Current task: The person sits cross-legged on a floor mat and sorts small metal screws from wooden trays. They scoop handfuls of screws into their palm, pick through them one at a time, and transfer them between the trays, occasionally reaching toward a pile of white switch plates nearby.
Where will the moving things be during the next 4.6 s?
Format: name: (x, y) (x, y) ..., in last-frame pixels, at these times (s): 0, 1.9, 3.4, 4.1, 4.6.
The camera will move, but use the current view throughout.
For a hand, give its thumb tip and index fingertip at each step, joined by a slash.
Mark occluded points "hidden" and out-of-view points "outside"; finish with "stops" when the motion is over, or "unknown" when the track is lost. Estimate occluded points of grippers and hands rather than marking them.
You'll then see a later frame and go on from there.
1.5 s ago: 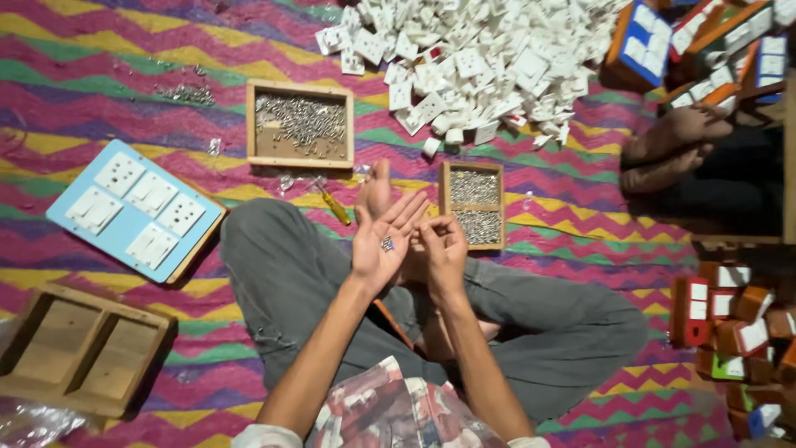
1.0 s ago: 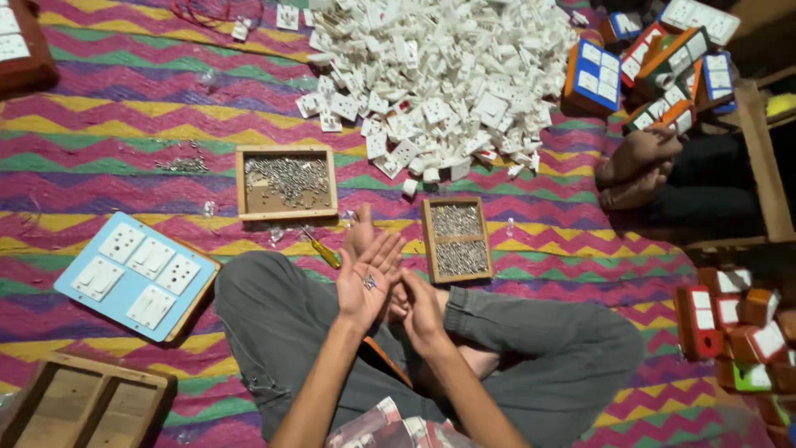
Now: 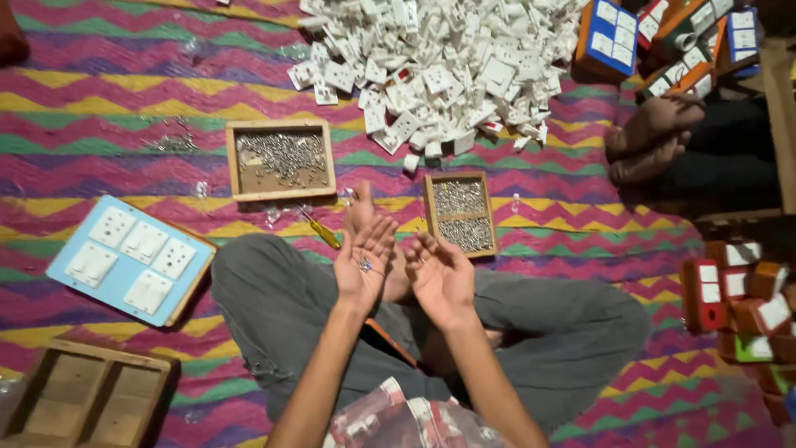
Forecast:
left hand: (345, 225)/(384, 213) (341, 224)/(380, 214) (328, 237)/(387, 226) (329, 238)/(382, 227) (336, 240)/(381, 232)

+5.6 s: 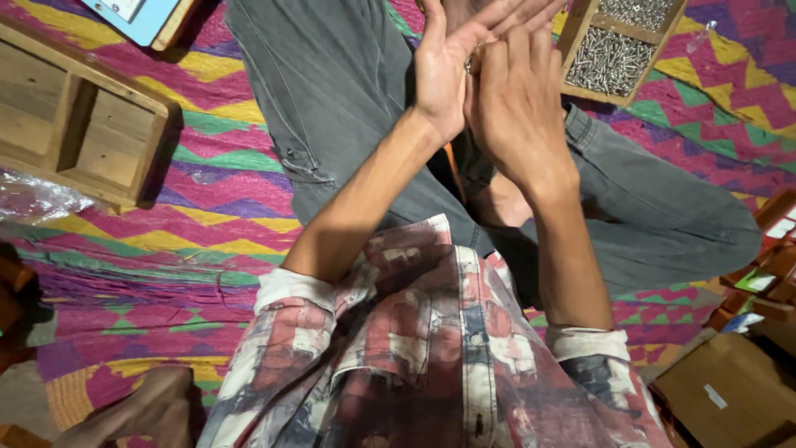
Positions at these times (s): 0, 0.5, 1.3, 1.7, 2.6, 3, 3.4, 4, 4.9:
small handful of screws with a blue piece: (470, 62) (476, 51) (483, 52) (480, 50) (484, 49) (483, 44) (486, 39) (488, 21) (470, 23)
right hand: (475, 78)/(491, 53) (486, 81)/(497, 64) (484, 72)/(491, 60) (479, 64)/(492, 55) (480, 62)/(498, 59) (488, 66)/(505, 51) (690, 64)/(683, 59) (774, 17)/outside outside

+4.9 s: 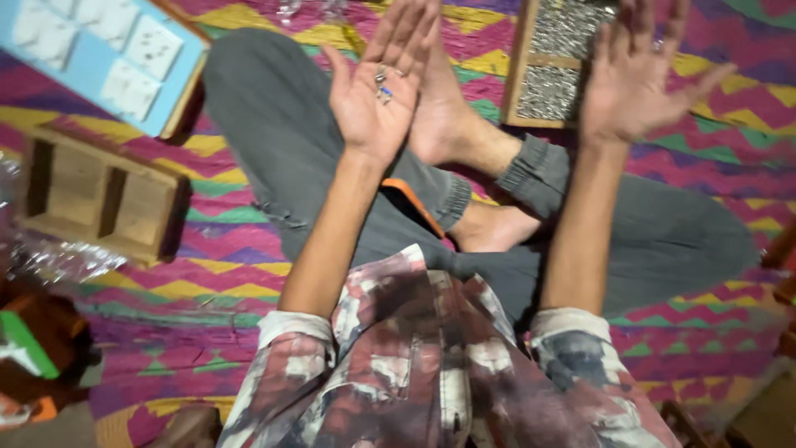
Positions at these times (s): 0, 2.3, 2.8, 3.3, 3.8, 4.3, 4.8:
left hand: (317, 40)/(400, 7) (251, 202)/(215, 180) (266, 205)/(226, 179) (253, 203)/(215, 182) (255, 203)/(220, 182) stops
right hand: (735, 72)/(683, 1) outside unknown

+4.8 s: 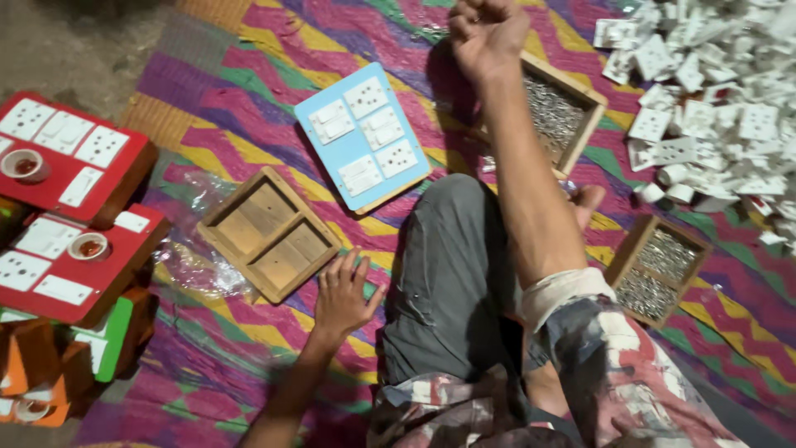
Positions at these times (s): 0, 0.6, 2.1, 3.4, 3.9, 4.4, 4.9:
larger bunch of silver screws: hidden (470, 231) (533, 111) (515, 131) (490, 117) (453, 108) (441, 101)
left hand: (381, 287)/(364, 258) (429, 194)/(473, 195) (519, 74)/(544, 98) (495, 92)/(521, 109) (468, 83)/(499, 82) (424, 74)/(456, 54) (405, 73)/(431, 39)

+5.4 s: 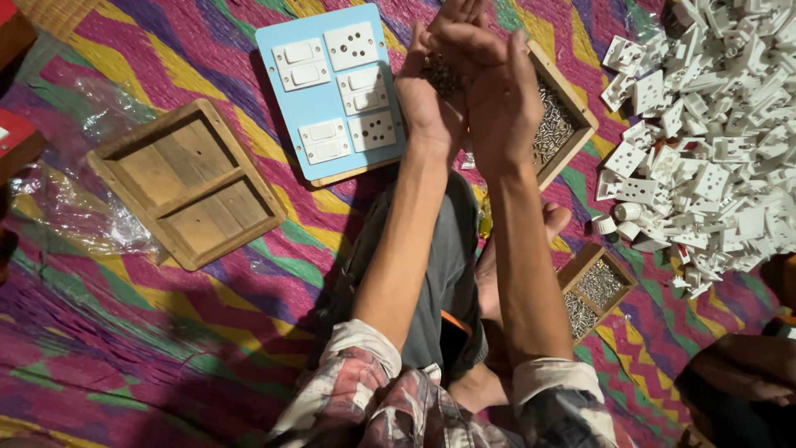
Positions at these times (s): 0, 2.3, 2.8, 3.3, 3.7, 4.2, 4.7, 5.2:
larger bunch of silver screws: (442, 77) (383, 87) (405, 74) (406, 74) (398, 76) stops
left hand: (414, 22)/outside (338, 52)/(367, 29) (369, 29)/(396, 23) (375, 37)/(395, 24) (360, 42)/(385, 29) (358, 40)/(383, 25) (354, 36)/(380, 17) (357, 40)/(384, 24)
right hand: (528, 38)/(447, 38) (458, 33)/(464, 25) (456, 49)/(457, 48) unknown

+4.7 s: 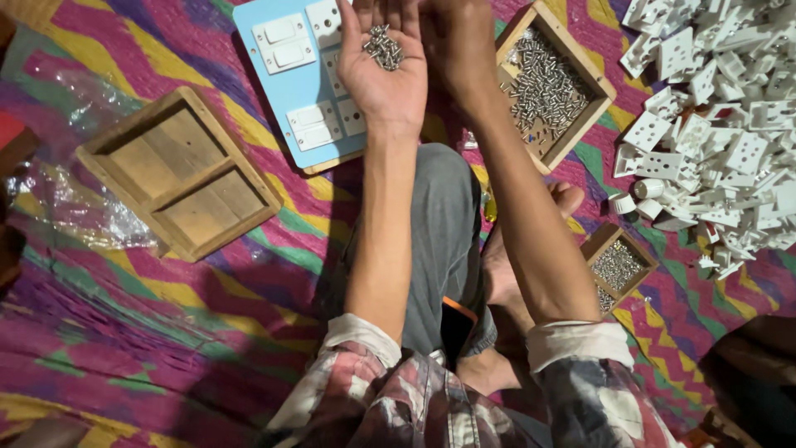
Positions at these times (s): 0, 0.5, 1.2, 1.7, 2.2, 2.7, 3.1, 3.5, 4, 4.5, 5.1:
left hand: (331, 3)/outside (335, 8)/outside (335, 9)/outside (337, 8)/outside (346, 10)/outside outside outside outside outside (339, 4)/outside (339, 5)/outside
right hand: (421, 16)/(429, 13) (531, 29)/(524, 29) (601, 85)/(590, 81) unknown

